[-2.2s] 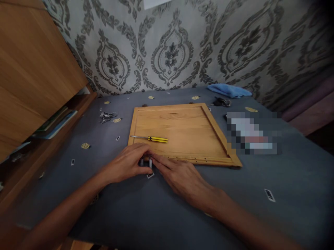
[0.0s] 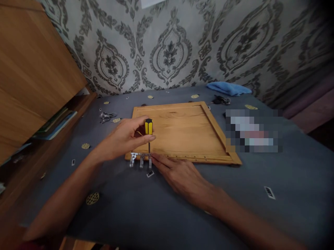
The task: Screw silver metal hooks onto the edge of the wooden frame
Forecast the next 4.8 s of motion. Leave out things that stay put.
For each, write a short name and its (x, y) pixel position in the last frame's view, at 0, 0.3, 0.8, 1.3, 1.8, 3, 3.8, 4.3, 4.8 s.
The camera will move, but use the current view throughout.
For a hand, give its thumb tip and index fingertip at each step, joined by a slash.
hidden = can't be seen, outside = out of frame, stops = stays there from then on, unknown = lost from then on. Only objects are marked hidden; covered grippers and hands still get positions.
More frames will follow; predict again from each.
left hand: (158, 138)/(152, 137) (157, 138)/(153, 137) (157, 139)/(153, 138) (155, 139)/(153, 132) (155, 138)/(152, 132) (157, 134)/(157, 124) (155, 136)/(158, 123) (152, 134)/(156, 121) (157, 136)/(158, 123)

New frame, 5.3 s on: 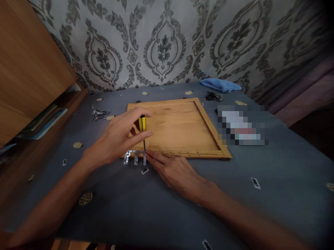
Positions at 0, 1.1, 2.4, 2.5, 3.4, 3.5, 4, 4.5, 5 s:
left hand: (150, 132)/(151, 119) (147, 130)/(150, 118) (147, 130)/(151, 119) (145, 129)/(150, 115) (145, 132)/(149, 124) (144, 132)/(148, 126) (143, 132)/(147, 128) (142, 132)/(147, 129) (140, 130)/(144, 124)

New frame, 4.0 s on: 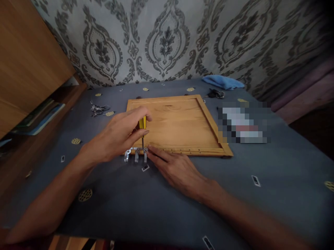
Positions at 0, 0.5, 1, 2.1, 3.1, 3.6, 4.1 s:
left hand: (145, 128)/(149, 125) (144, 129)/(149, 125) (142, 127)/(146, 121) (149, 127)/(149, 122) (141, 126)/(149, 115) (143, 128)/(151, 118) (148, 130)/(157, 122)

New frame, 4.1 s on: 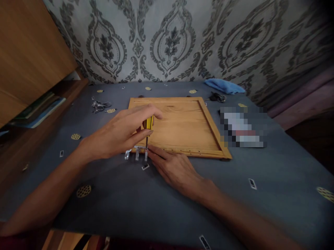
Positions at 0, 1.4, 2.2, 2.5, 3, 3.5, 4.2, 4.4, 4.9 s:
yellow and black screwdriver: (149, 127) (149, 130) (144, 126) (144, 128) (146, 130) (146, 129) (144, 128) (144, 129) (142, 125)
left hand: (152, 129)/(161, 121) (152, 134)/(149, 130) (149, 131)/(145, 123) (148, 132)/(143, 127) (151, 134)/(145, 132) (148, 134)/(144, 132) (150, 132)/(146, 129) (151, 133)/(146, 130) (149, 131)/(147, 118)

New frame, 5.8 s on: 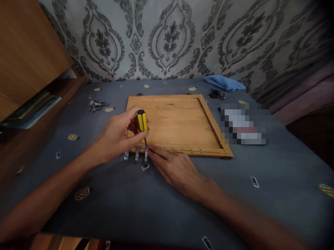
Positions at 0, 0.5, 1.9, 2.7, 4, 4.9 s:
left hand: (150, 132)/(144, 128) (150, 132)/(144, 129) (151, 135)/(147, 134) (149, 133)/(145, 132) (154, 134)/(147, 132) (149, 131)/(151, 120)

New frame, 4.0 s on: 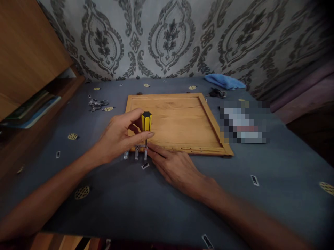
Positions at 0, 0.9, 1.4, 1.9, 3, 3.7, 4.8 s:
yellow and black screwdriver: (147, 129) (146, 127) (147, 129) (147, 129) (146, 128) (146, 126) (145, 122)
left hand: (154, 133)/(146, 131) (148, 130)/(150, 119) (152, 133)/(148, 129) (152, 133)/(147, 132) (151, 131)/(149, 127) (150, 130)/(153, 117) (150, 126)/(147, 109)

